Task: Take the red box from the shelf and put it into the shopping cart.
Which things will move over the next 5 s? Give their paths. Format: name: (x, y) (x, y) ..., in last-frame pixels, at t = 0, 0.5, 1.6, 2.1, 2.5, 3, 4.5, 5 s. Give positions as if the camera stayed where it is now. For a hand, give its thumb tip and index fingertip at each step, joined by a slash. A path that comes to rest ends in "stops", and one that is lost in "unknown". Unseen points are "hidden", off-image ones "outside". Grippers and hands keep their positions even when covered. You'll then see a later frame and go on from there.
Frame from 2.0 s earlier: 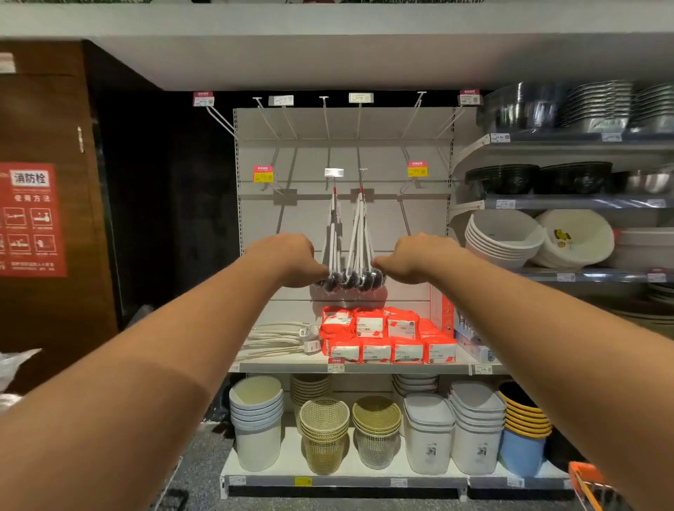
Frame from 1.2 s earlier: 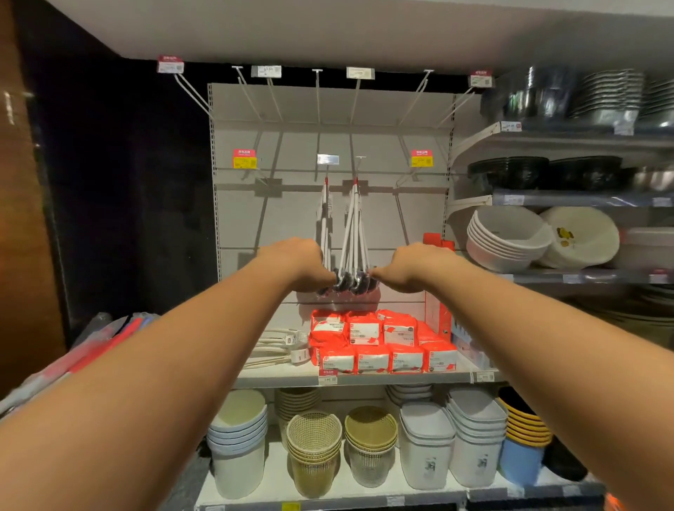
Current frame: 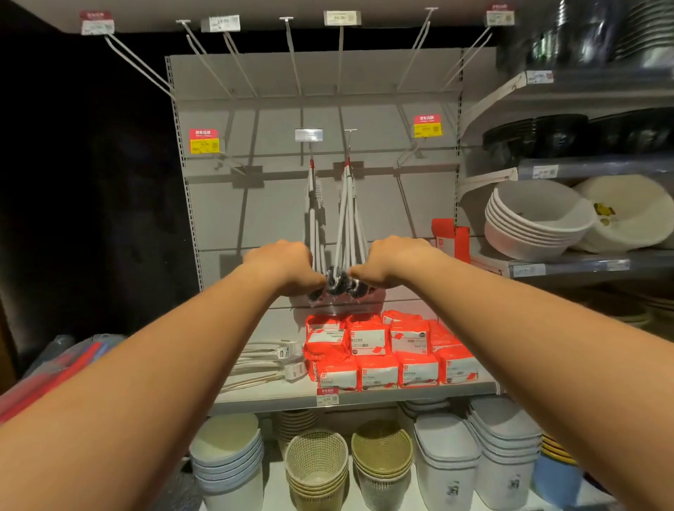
left hand: (324, 278)/(306, 279) (340, 272)/(324, 274) (299, 260)/(292, 262) (319, 245)/(312, 245) (341, 240)/(334, 241) (349, 243)/(342, 244) outside outside
right hand: (353, 265)/(383, 275) (363, 263)/(384, 268) (319, 255)/(337, 259) (335, 241)/(347, 243) (355, 238)/(365, 240) (360, 240)/(369, 241) outside outside

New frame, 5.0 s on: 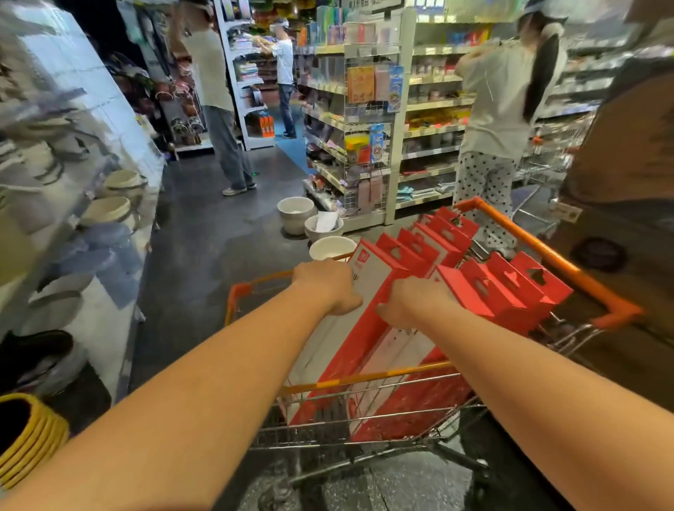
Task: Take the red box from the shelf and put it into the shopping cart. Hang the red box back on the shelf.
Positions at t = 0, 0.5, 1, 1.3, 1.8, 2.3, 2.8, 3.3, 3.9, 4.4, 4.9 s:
red and white mop box: (339, 337) (339, 337) (355, 343) (355, 341) (325, 316) (278, 256) (181, 228) outside hidden hidden hidden
left hand: (359, 293)/(344, 291) (355, 257)/(353, 246) (373, 257)/(359, 243) (376, 257)/(364, 254) (319, 241)/(314, 235) (239, 177)/(233, 175) (56, 75)/(51, 80) unknown
right hand: (376, 302)/(392, 298) (373, 269)/(400, 260) (375, 271)/(405, 285) (367, 272)/(394, 282) (319, 242)/(351, 248) (248, 180)/(280, 165) (82, 53)/(121, 43) outside unknown

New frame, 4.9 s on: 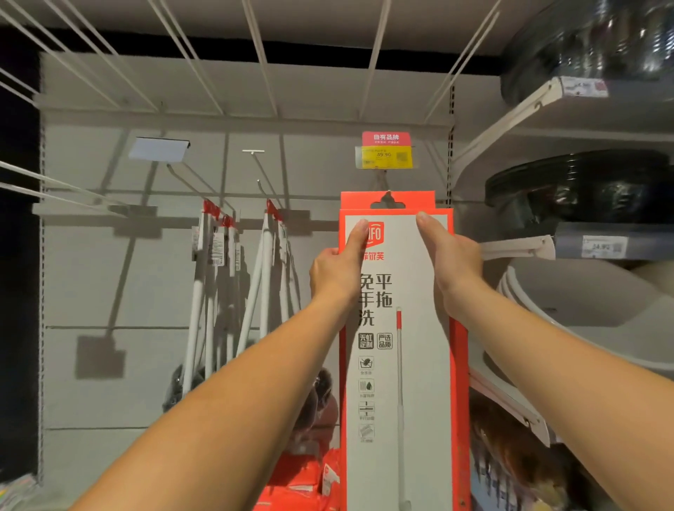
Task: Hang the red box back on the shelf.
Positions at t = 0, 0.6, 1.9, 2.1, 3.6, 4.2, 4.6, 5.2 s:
red and white mop box: (402, 369) (383, 316) (376, 305) (375, 301) (361, 305) (350, 312) stops
left hand: (369, 218)/(369, 252) (364, 189)/(366, 221) (358, 207)/(357, 237) (354, 214)/(354, 238) (345, 245)/(345, 253) (351, 290)/(348, 281) (353, 339)/(352, 327) (479, 445)/(474, 426)
right hand: (418, 213)/(415, 236) (405, 185)/(403, 204) (396, 214)/(401, 226) (386, 210)/(389, 228) (378, 241)/(379, 250) (375, 295)/(384, 296) (383, 343)/(397, 344) (521, 467)/(546, 468)

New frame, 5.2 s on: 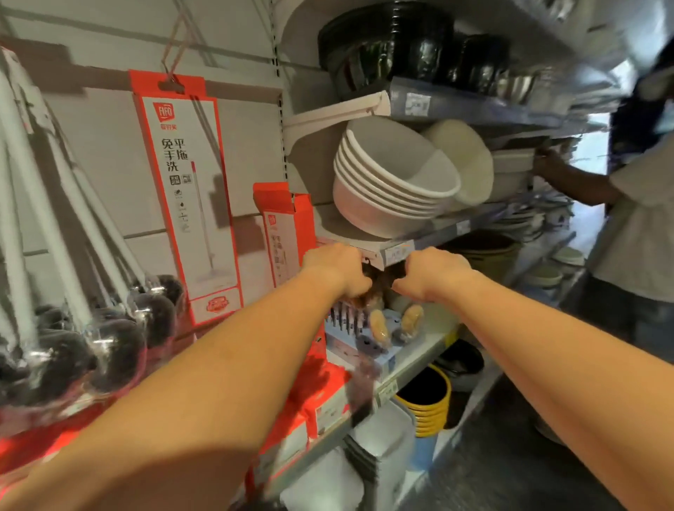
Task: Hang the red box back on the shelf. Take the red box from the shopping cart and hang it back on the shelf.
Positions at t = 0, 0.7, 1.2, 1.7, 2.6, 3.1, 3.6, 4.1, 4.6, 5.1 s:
left hand: (365, 276)/(355, 266) outside outside outside unknown
right hand: (394, 280)/(406, 276) outside outside unknown

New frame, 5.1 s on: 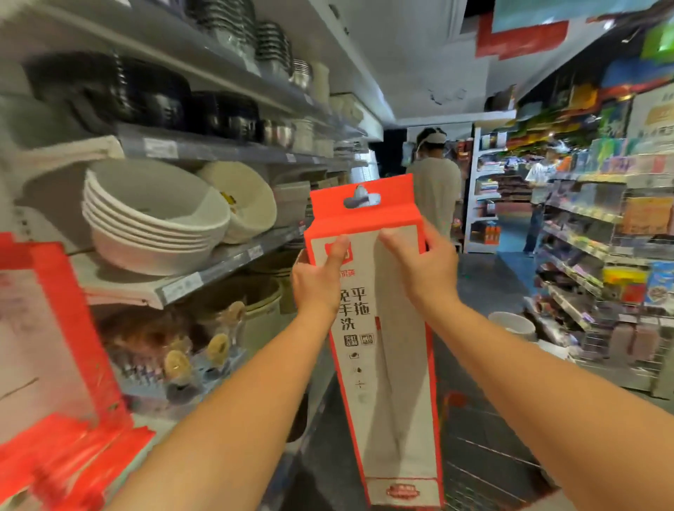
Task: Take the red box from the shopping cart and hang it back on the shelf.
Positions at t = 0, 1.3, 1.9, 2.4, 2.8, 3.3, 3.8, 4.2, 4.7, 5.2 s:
red and white mop box: (381, 348) outside outside outside outside outside outside outside outside outside
left hand: (342, 235)/(343, 252) outside outside outside outside outside outside outside outside outside
right hand: (381, 228)/(389, 224) outside outside outside outside outside outside outside outside outside

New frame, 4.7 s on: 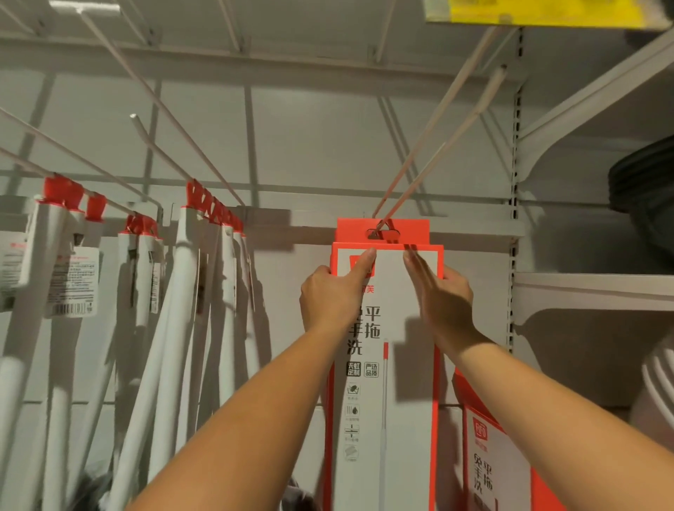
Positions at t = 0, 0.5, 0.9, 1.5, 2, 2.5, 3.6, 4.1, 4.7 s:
red and white mop box: (384, 385) (380, 397) (383, 420) (375, 402) (375, 402) (375, 402) hidden hidden hidden
left hand: (367, 246)/(352, 275) (367, 251)/(349, 270) (362, 321)/(346, 307) outside outside unknown
right hand: (408, 256)/(402, 270) (412, 265)/(403, 258) (417, 335)/(436, 324) outside outside unknown

